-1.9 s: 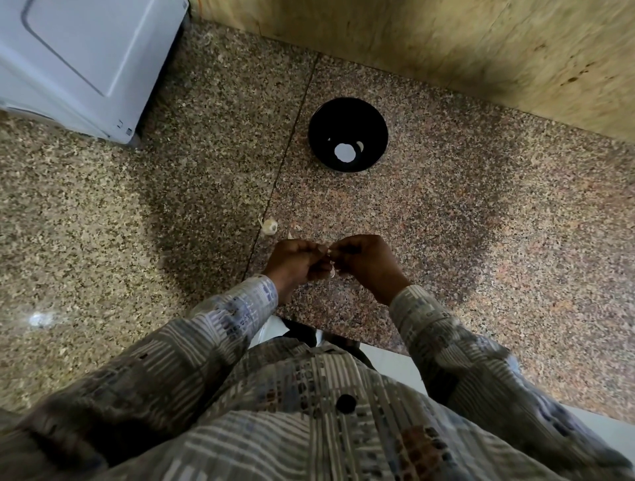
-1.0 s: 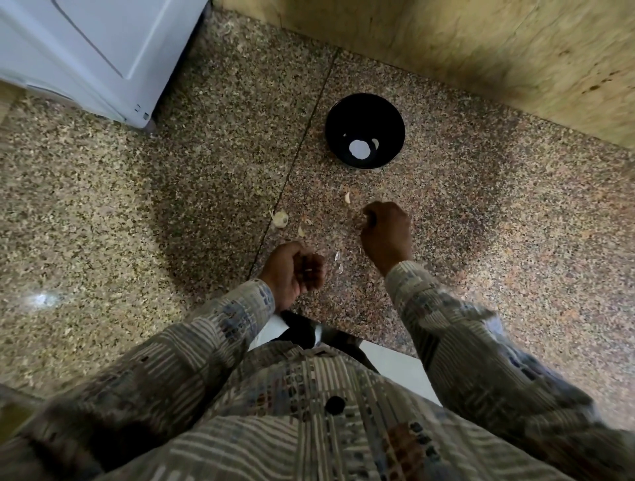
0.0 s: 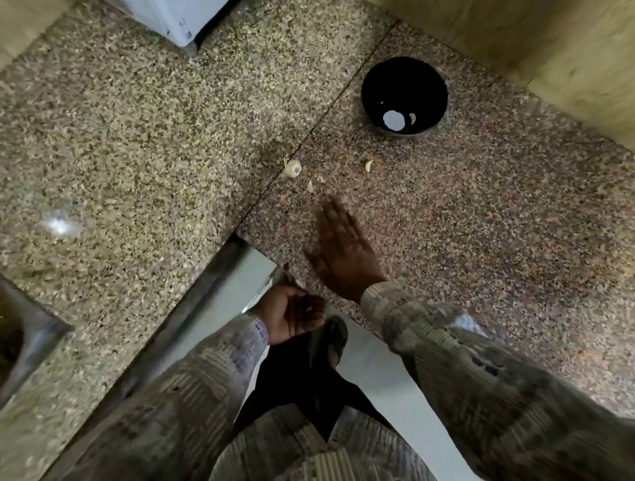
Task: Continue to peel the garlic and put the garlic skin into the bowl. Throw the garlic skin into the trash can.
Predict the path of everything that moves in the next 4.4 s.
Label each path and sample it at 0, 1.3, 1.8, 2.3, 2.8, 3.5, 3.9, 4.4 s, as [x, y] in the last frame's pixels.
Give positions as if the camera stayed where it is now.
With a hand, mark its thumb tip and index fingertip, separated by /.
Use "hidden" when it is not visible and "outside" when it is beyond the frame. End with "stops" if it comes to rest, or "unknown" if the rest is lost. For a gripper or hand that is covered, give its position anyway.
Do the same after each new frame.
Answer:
bunch of garlic skins: hidden [190, 398] outside hidden hidden hidden hidden hidden
left hand: [304, 297]/[322, 307] [190, 385]/[195, 388] outside unknown
right hand: [312, 245]/[328, 211] [207, 325]/[198, 355] [96, 480]/outside outside outside outside outside/[102, 453] [247, 329]/[225, 263]

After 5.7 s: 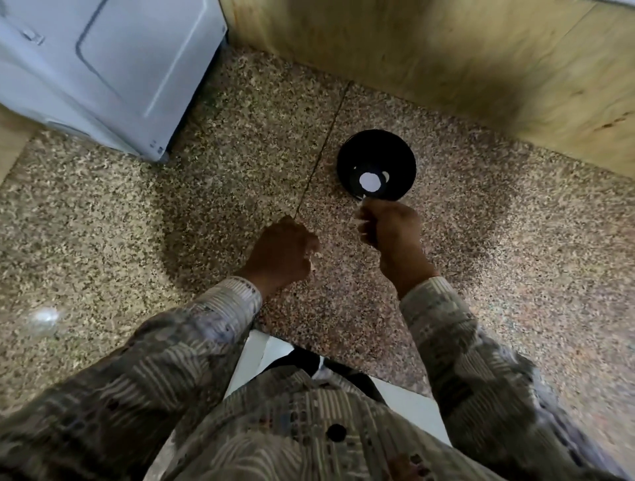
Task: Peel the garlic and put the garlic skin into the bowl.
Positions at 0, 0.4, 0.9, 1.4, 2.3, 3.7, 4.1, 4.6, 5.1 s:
garlic clove: hidden hidden hidden hidden [354, 270] hidden [357, 285] [357, 283] [356, 271]
left hand: [306, 261]/[314, 252] [315, 263]/[315, 264] [338, 253]/[336, 252] [322, 252]/[325, 249] [347, 268]/[350, 271] [341, 294]/[346, 294] [349, 284]/[353, 288] [351, 284]/[356, 283] [356, 264]/[361, 266]
right hand: [368, 206]/[362, 214] [353, 259]/[349, 255] [344, 264]/[346, 255] [354, 276]/[351, 268] [365, 271]/[366, 266] [369, 302]/[369, 289] [362, 291]/[368, 284] [367, 290]/[369, 286] [371, 286]/[366, 283]

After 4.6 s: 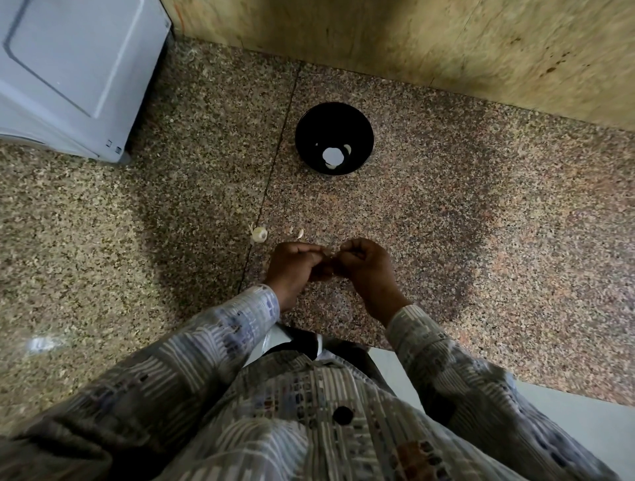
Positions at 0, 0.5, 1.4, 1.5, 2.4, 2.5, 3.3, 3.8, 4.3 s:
garlic clove: [331, 255] [329, 244] [325, 227] stops
bits of garlic skin: hidden hidden hidden hidden hidden hidden hidden [311, 231] [300, 321]
left hand: [324, 255]/[329, 253] [327, 237]/[333, 238] [325, 241]/[329, 240] [326, 246]/[330, 248] [298, 268]/[299, 265] [295, 268]/[297, 266] [290, 278]/[292, 273] [291, 284]/[290, 278] [282, 348]/[282, 344]
right hand: [340, 259]/[341, 255] [344, 256]/[339, 253] [339, 256]/[335, 250] [340, 256]/[336, 250] [325, 236]/[327, 240] [329, 242]/[329, 242] [295, 222]/[294, 227] [314, 237]/[313, 236] [306, 332]/[307, 333]

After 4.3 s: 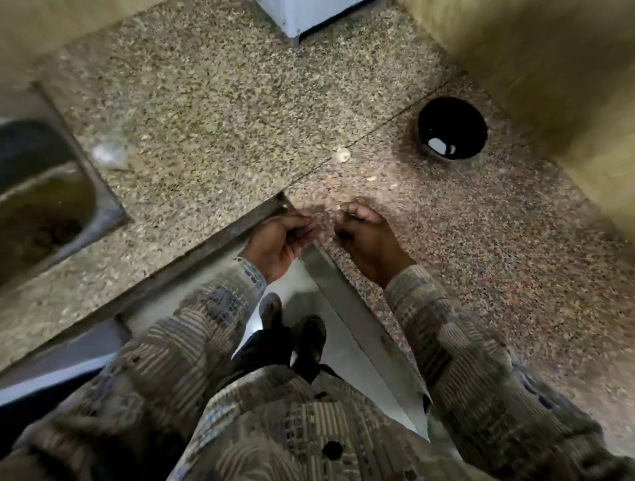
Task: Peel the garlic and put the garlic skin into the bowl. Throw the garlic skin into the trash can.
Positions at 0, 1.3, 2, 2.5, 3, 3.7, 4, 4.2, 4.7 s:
left hand: [308, 223]/[312, 219] [126, 392]/[121, 389] [109, 392]/[121, 380] [89, 405]/[82, 393] [15, 444]/outside [196, 288]/[192, 242] [312, 221]/[323, 178] [348, 205]/[365, 168] [373, 177]/[370, 172]
right hand: [336, 222]/[339, 217] [139, 371]/[140, 371] [130, 374]/[130, 372] [107, 400]/[84, 392] [54, 434]/[19, 386] [231, 301]/[250, 232] [343, 237]/[364, 186] [380, 212]/[402, 178] [398, 192]/[399, 185]

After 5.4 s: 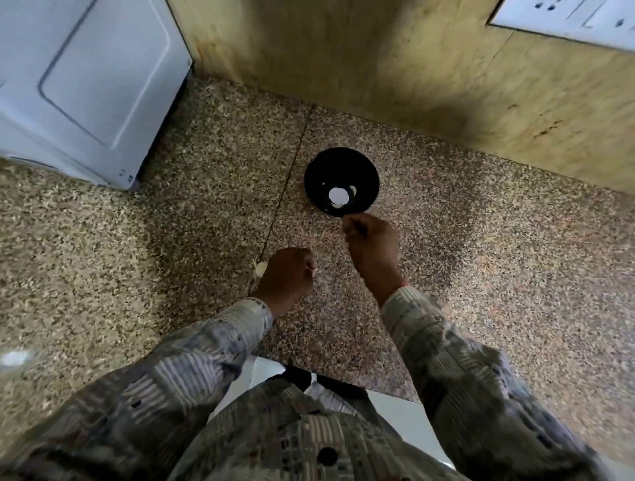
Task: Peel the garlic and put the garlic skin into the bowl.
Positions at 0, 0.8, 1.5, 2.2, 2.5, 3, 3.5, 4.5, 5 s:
garlic clove: [345, 222] [344, 204] stops
garlic clove: [312, 269] [329, 274] [330, 276] [328, 278] [330, 277] [334, 276] [328, 277] [327, 270] [326, 251]
left hand: [306, 270]/[311, 270] [322, 282]/[318, 284] [321, 279]/[322, 280] [329, 280]/[332, 279] [325, 280]/[331, 281] [327, 278]/[333, 275] [318, 280]/[322, 277] [317, 292]/[319, 285] [310, 294]/[315, 285]
right hand: [345, 224]/[342, 224] [332, 274]/[340, 279] [334, 277]/[341, 281] [337, 287]/[334, 286] [342, 281]/[338, 283] [343, 277]/[338, 281] [340, 284]/[335, 285] [337, 275]/[335, 272] [356, 267]/[349, 271]

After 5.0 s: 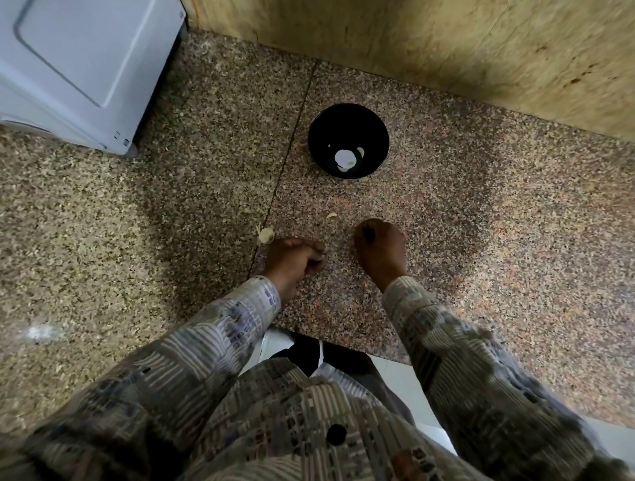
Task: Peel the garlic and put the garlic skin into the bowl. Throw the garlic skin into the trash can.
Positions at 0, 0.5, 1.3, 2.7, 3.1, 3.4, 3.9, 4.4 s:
bits of garlic skin: hidden [299, 258] [299, 267] [201, 465] outside outside hidden hidden
left hand: [316, 260]/[321, 252] [297, 252]/[309, 246] [304, 246]/[311, 250] outside outside outside outside outside
right hand: [364, 233]/[357, 237] [348, 238]/[337, 234] [342, 267]/[336, 266] [212, 475]/[200, 474] outside outside unknown

